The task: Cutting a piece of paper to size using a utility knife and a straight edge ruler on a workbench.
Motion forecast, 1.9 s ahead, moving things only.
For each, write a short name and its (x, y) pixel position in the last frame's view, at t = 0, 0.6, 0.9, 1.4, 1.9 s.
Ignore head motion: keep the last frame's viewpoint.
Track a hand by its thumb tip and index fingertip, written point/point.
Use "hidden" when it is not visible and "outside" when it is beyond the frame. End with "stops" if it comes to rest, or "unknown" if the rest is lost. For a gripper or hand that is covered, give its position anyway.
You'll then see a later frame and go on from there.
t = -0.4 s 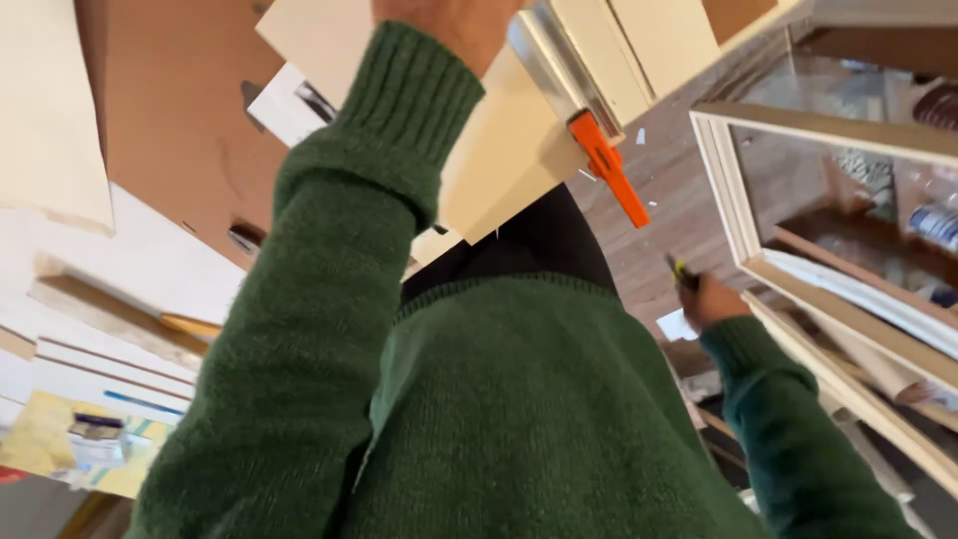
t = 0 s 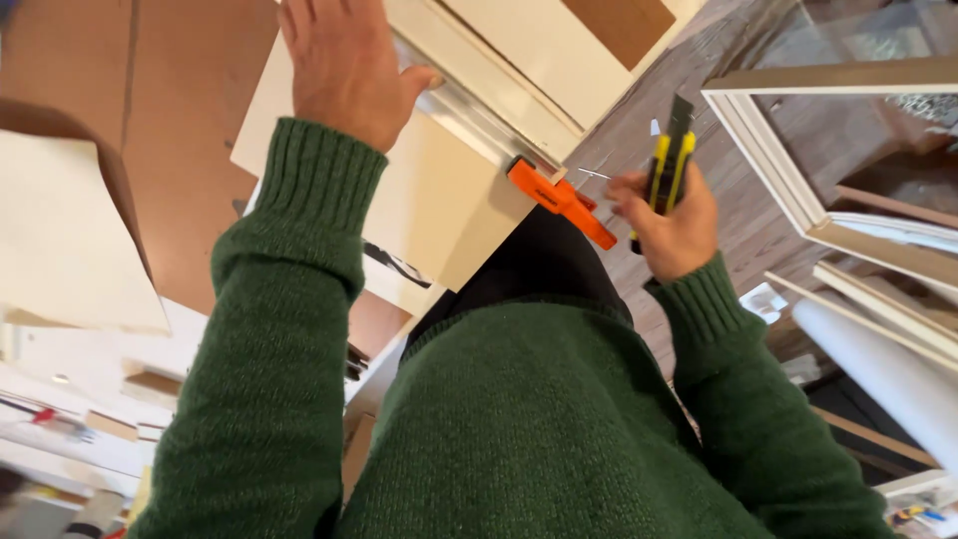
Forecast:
yellow and black utility knife: (668, 168) (654, 122) (649, 121) (517, 55) (416, 9)
left hand: (426, 72)/outside (418, 72)/outside (416, 76)/outside (450, 68)/outside (464, 70)/outside
right hand: (624, 190)/(643, 168) (607, 154)/(623, 126) (614, 150)/(631, 125) (529, 98)/(525, 26) (439, 55)/outside

